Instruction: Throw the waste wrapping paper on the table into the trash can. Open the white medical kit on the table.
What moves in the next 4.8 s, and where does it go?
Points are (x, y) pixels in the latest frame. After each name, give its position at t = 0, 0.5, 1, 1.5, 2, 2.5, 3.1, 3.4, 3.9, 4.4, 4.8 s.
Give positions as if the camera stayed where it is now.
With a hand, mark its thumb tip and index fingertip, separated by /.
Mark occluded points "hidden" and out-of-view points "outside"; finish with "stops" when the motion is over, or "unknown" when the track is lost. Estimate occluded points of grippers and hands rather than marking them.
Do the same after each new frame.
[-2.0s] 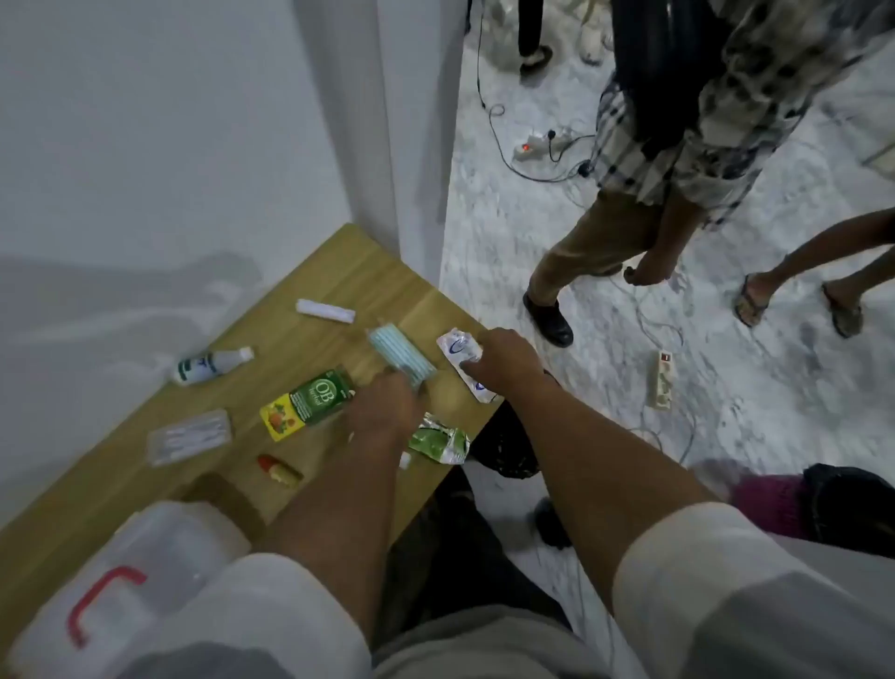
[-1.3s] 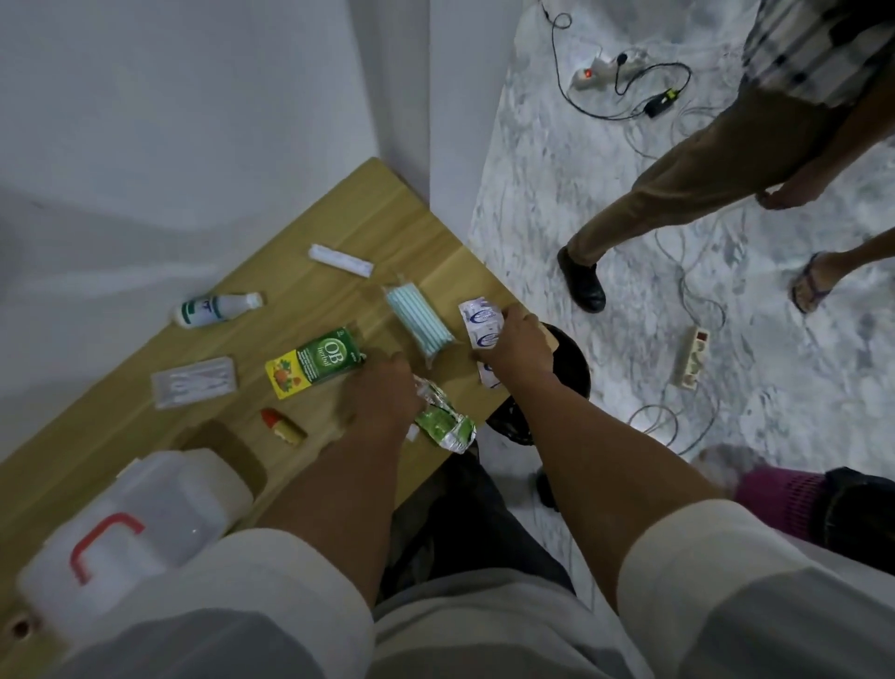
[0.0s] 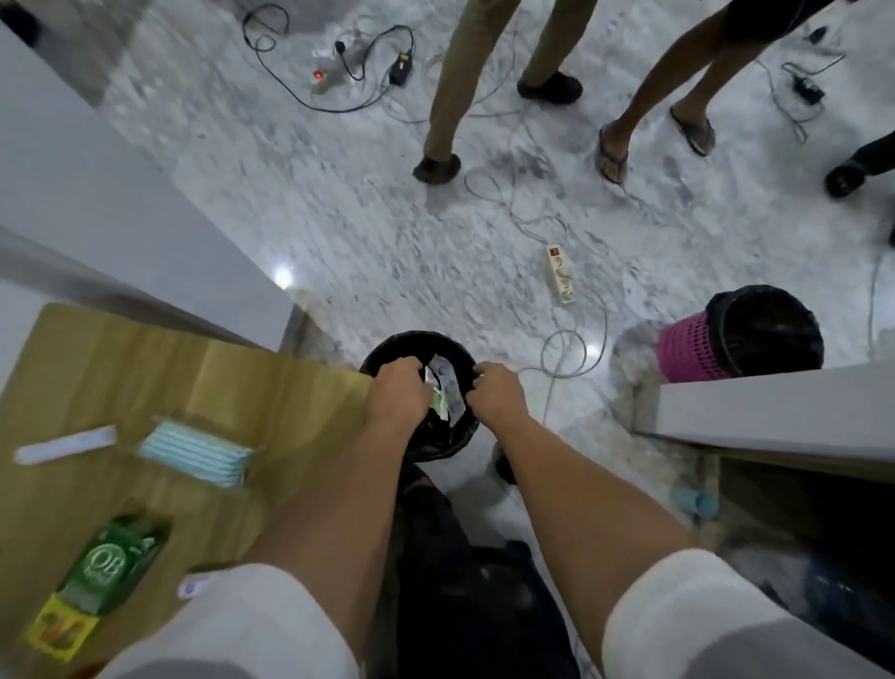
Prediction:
white and blue wrapper: (447, 386) (419, 404) stops
green and silver wrapper: (436, 399) (425, 478) hidden hidden hidden hidden hidden hidden hidden hidden hidden
left hand: (421, 382)/(417, 373) (341, 408)/(321, 394) outside outside outside outside outside outside outside outside outside
right hand: (476, 397)/(473, 379) (387, 413)/(410, 397) outside outside outside outside outside outside outside outside outside

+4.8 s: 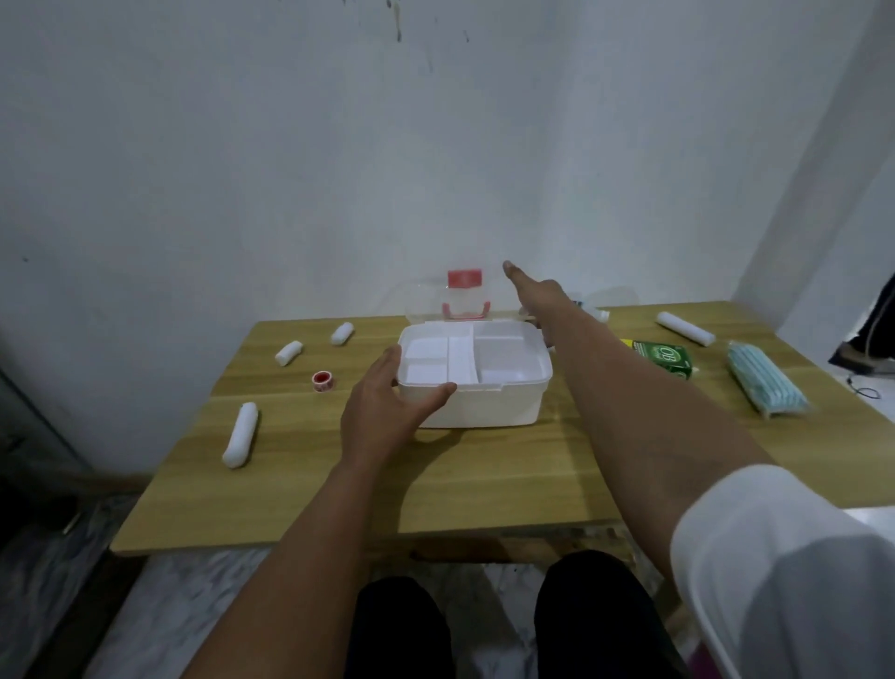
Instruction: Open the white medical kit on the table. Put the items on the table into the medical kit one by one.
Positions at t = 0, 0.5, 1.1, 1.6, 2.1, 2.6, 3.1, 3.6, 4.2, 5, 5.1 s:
green and yellow medicine box: (657, 357) (657, 357) (639, 342) (540, 322) (521, 340) (491, 359) (482, 360) (496, 359) stops
left hand: (454, 384)/(405, 340) (455, 381)/(418, 338) (460, 380)/(424, 333) stops
right hand: (504, 258)/(526, 296) (590, 302)/(609, 313) (664, 368)/(671, 345) (570, 335)/(562, 306) (549, 342)/(537, 309) (508, 365)/(506, 350) (488, 366)/(492, 368) (507, 333)/(510, 314) (641, 326)/(636, 323) (646, 359)/(648, 354) (607, 353)/(612, 338)

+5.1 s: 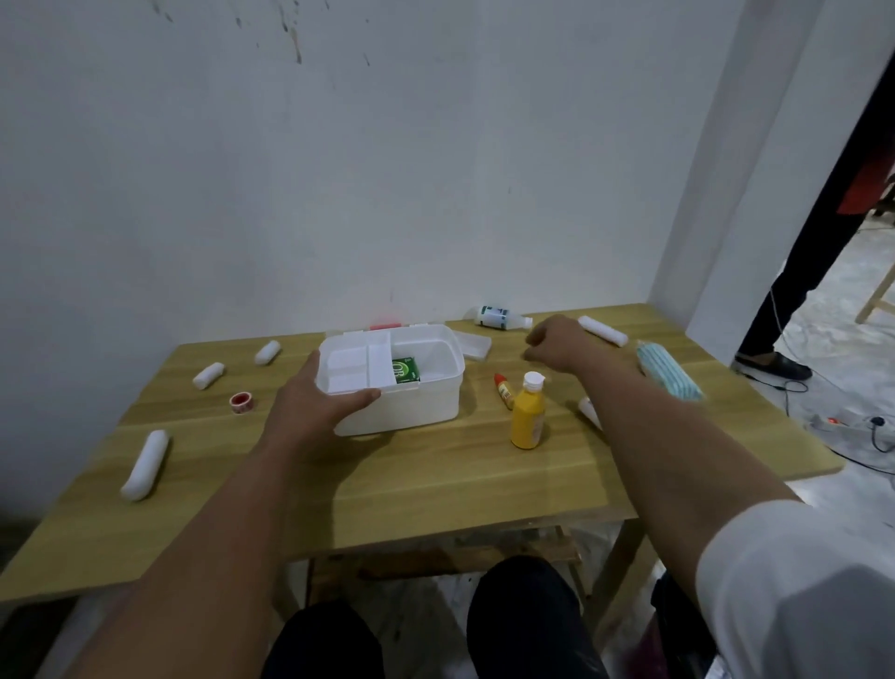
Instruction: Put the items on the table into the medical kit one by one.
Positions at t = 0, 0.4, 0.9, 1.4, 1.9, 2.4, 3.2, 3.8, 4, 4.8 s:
clear packet of cotton swabs: (473, 344) (470, 343) (489, 305) (423, 347) (404, 358) (405, 367) stops
pack of light blue face masks: (668, 372) (668, 372) (668, 372) (668, 372) (668, 372) (668, 372) (666, 351) (560, 298) (473, 317) hidden
right hand: (523, 358)/(530, 344) (460, 363)/(465, 335) (501, 325)/(508, 296) (443, 356)/(434, 320) (403, 379)/(396, 361) (439, 322)/(444, 311) (670, 373)/(676, 358) (563, 313)/(572, 290) (488, 328)/(481, 304) (412, 375)/(411, 376)

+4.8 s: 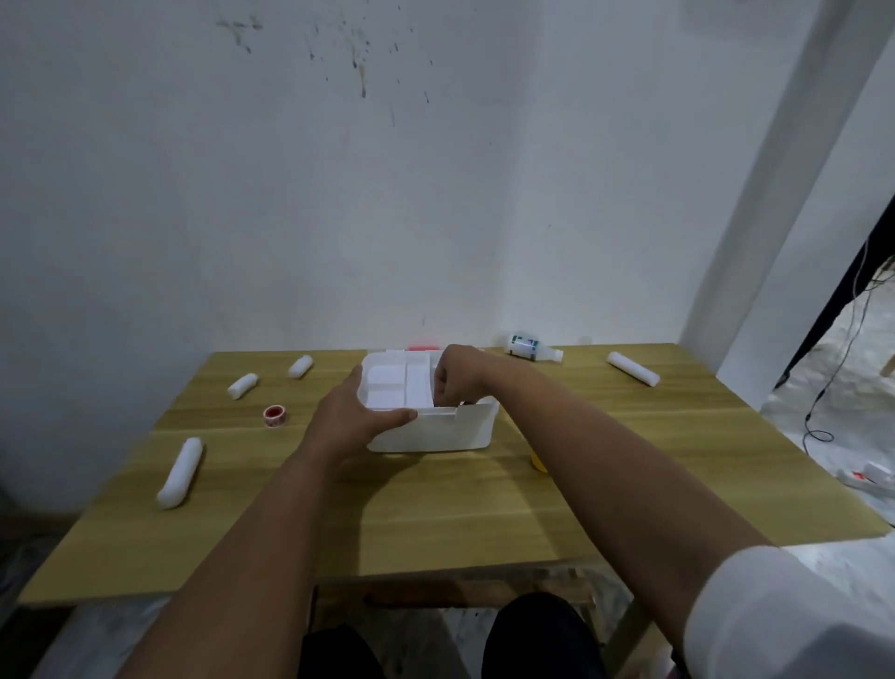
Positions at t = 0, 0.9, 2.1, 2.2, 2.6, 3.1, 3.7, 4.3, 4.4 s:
yellow bottle with white cap: (538, 462) (538, 462) (466, 379) stops
white bottle with green and blue label: (533, 349) (533, 349) (533, 349) (533, 349) (533, 349) (529, 350) (496, 317) (477, 382) (477, 381)
right hand: (447, 401)/(446, 402) (537, 400)/(540, 380) (463, 370)/(470, 355) (455, 357)/(471, 351) (540, 340)/(544, 331) (544, 361)/(548, 357) (500, 289)/(507, 272) (476, 381)/(470, 359) (477, 378)/(472, 356)

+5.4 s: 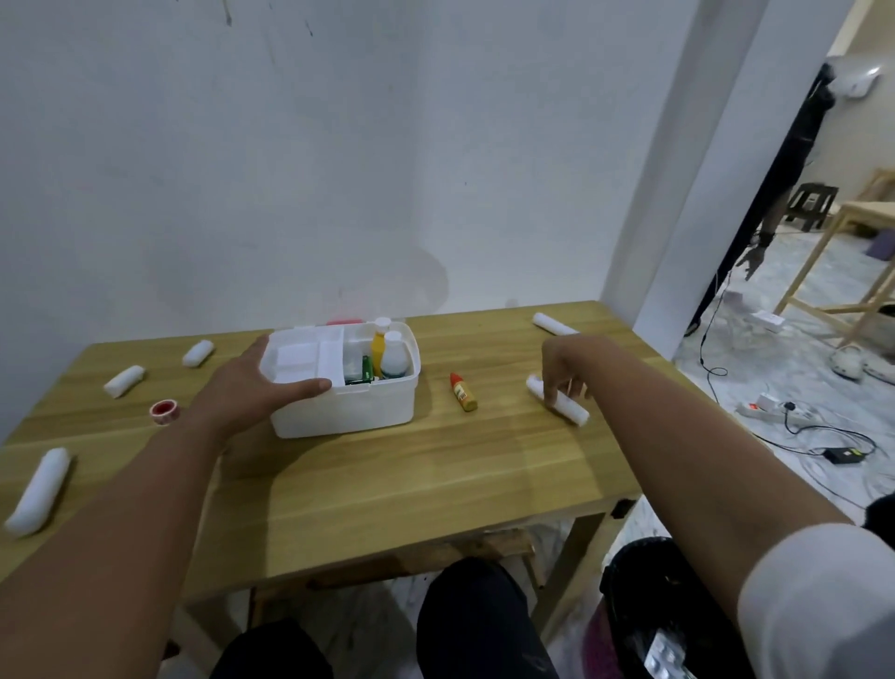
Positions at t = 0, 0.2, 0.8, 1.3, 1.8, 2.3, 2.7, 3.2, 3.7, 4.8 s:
long white wrapped bandage roll: (558, 400) (553, 349) (526, 327) (411, 304) (398, 382) (413, 387) (437, 390) (441, 394) (371, 344) (391, 370)
long white wrapped bandage roll: (555, 326) (555, 326) hidden hidden (382, 321) (391, 328) (398, 338) (396, 353) (395, 372) hidden
right hand: (550, 406)/(558, 384) (544, 346)/(548, 334) (522, 327)/(541, 317) (403, 319)/(411, 300) (368, 335)/(391, 331) (379, 351)/(400, 337) (393, 361)/(407, 344) (395, 376)/(415, 356) (346, 295)/(370, 290) (425, 320)/(421, 326)

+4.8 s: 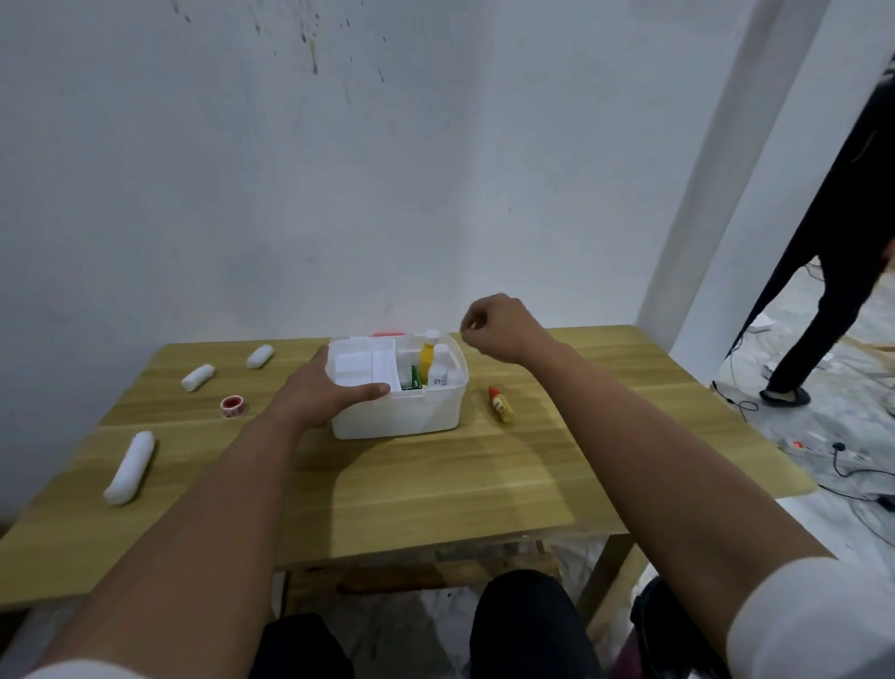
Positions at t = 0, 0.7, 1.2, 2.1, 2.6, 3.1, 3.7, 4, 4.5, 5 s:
small yellow tube with red cap: (499, 405) (499, 346) (416, 338) (421, 367) (424, 382) stops
left hand: (387, 387)/(351, 346) (387, 386)/(353, 345) (388, 386)/(350, 345) (386, 387)/(347, 345) (386, 387)/(348, 345) (386, 388)/(350, 342) (385, 385)/(351, 342) (375, 371)/(349, 342) (222, 366)/(209, 358) (215, 368)/(202, 375)
right hand: (471, 334)/(467, 339) (499, 359)/(503, 356) (413, 352)/(412, 333) (427, 363)/(418, 361) (423, 380)/(419, 368) (427, 374)/(418, 377) (426, 384)/(440, 346) (426, 396)/(448, 338) stops

